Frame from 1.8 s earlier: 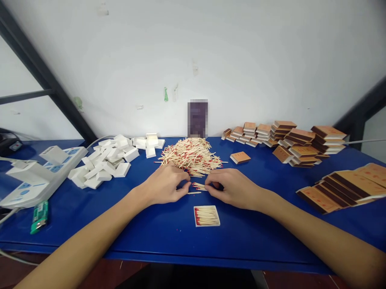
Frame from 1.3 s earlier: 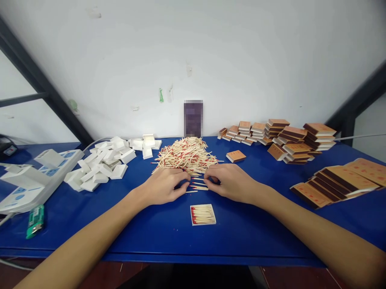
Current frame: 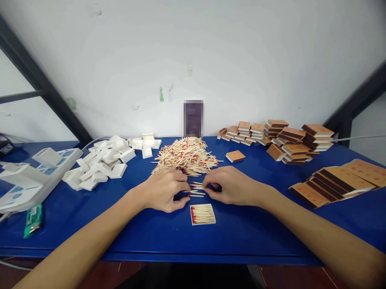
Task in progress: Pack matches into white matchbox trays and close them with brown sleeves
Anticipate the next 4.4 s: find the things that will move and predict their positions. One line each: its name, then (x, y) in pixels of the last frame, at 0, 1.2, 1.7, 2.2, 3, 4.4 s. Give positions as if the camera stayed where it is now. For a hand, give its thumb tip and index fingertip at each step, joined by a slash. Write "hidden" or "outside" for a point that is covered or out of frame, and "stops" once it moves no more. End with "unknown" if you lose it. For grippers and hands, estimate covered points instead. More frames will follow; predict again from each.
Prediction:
left hand: (188, 198)/(187, 195) (186, 197)/(188, 196) (184, 180)/(184, 180) (184, 177)/(188, 176) (186, 177)/(185, 178) (194, 191)/(190, 189)
right hand: (211, 189)/(211, 194) (202, 189)/(205, 194) (203, 185)/(205, 187) (205, 183)/(205, 185) (204, 186)/(204, 190) (199, 189)/(198, 190)

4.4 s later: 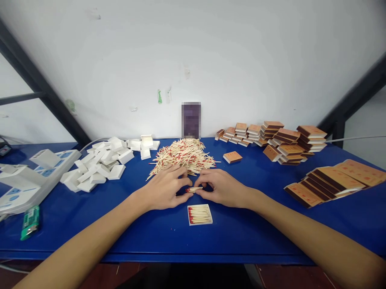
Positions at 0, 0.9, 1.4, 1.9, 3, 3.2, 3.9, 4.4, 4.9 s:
small bunch of red-tipped matches: (195, 189) (192, 188) (195, 187) (200, 202) hidden hidden hidden hidden hidden
left hand: (191, 192)/(188, 189) (190, 189)/(186, 189) (190, 189)/(186, 188) (190, 200)/(193, 194) (194, 210)/(195, 212) (198, 220)/(194, 210) (196, 228)/(188, 207) (194, 221)/(185, 204) (192, 221)/(182, 203)
right hand: (196, 190)/(196, 191) (197, 190)/(193, 192) (198, 188)/(196, 192) (205, 204)/(202, 208) (211, 188)/(215, 192) (208, 199)/(212, 200) (199, 209)/(212, 208) (201, 186)/(207, 194) (202, 185)/(201, 189)

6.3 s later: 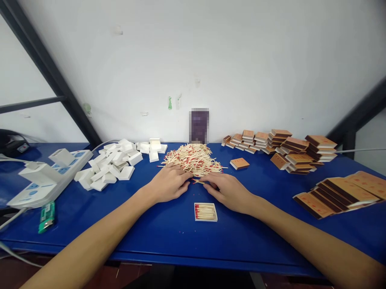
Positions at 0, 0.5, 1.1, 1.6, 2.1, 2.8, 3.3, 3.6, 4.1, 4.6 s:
small bunch of red-tipped matches: (200, 181) (201, 190) (201, 190) (204, 191) stops
left hand: (189, 183)/(191, 179) (191, 186)/(192, 185) (190, 188)/(195, 187) (195, 189)/(197, 187) (195, 188)/(201, 189) (190, 182)/(194, 180) stops
right hand: (205, 185)/(198, 182) (205, 190)/(205, 192) (208, 188)/(208, 190) (214, 179)/(213, 182) (208, 178)/(209, 177) (201, 180)/(206, 181) (201, 180)/(206, 181) (204, 179)/(206, 181) (210, 178)/(210, 180) (209, 182)/(207, 184)

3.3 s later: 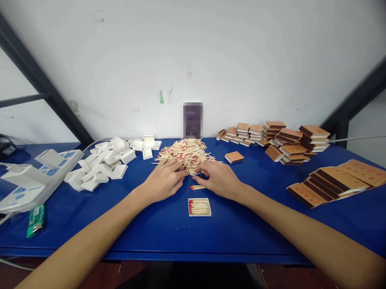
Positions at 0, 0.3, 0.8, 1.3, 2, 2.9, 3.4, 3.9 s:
left hand: (184, 178)/(187, 176) (184, 178)/(188, 176) (184, 178)/(188, 176) (184, 177)/(189, 175) (187, 184)/(191, 183) (187, 181)/(188, 180) (189, 186)/(190, 185) (189, 185)/(190, 184)
right hand: (195, 175)/(200, 177) (198, 175)/(200, 177) (205, 173)/(204, 175) (203, 177)/(201, 180) (203, 183)/(204, 186) (202, 180)/(202, 185) (201, 189)/(201, 187) (201, 189)/(200, 189)

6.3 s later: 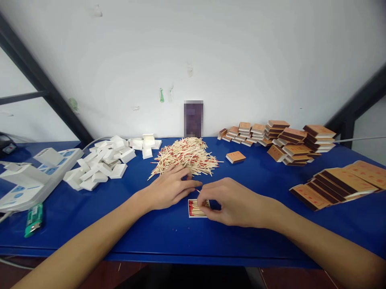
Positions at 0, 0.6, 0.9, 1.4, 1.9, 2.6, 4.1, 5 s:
white matchbox tray: (198, 209) (198, 209) (199, 208) (198, 193) (198, 188) (199, 190) (245, 179) hidden
brown matchbox sleeve: (236, 157) (235, 157) (235, 157) (220, 184) (215, 187) (214, 189) (261, 184) hidden
left hand: (192, 188)/(201, 186) (189, 190)/(188, 192) (190, 209)/(191, 207) (195, 203)/(199, 188) (194, 197)/(196, 189) (196, 196)/(200, 190) (200, 202)/(199, 201) (178, 165)/(171, 177)
right hand: (207, 207)/(206, 213) (230, 153)/(229, 156) (238, 162)/(228, 153) (225, 192)/(217, 184) (219, 196)/(211, 186) (216, 201)/(211, 188) (259, 190)/(253, 178) (272, 202)/(268, 194)

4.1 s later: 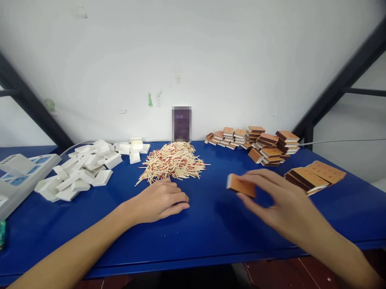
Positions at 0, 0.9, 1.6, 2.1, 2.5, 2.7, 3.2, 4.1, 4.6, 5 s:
left hand: (189, 206)/(188, 205) (167, 171)/(160, 183) (118, 154)/(115, 151) (178, 228)/(181, 224) (155, 171)/(156, 172) (149, 161)/(152, 162) (144, 182)/(150, 185) (153, 180)/(153, 185) (168, 187)/(172, 192) (168, 186)/(173, 187)
right hand: (241, 191)/(236, 180) (253, 201)/(250, 194) (222, 154)/(221, 148) (227, 133)/(225, 133) (222, 182)/(219, 178) (215, 186)/(216, 183) (170, 187)/(162, 187) (185, 195)/(181, 197) (184, 197)/(180, 198) (189, 193)/(181, 196)

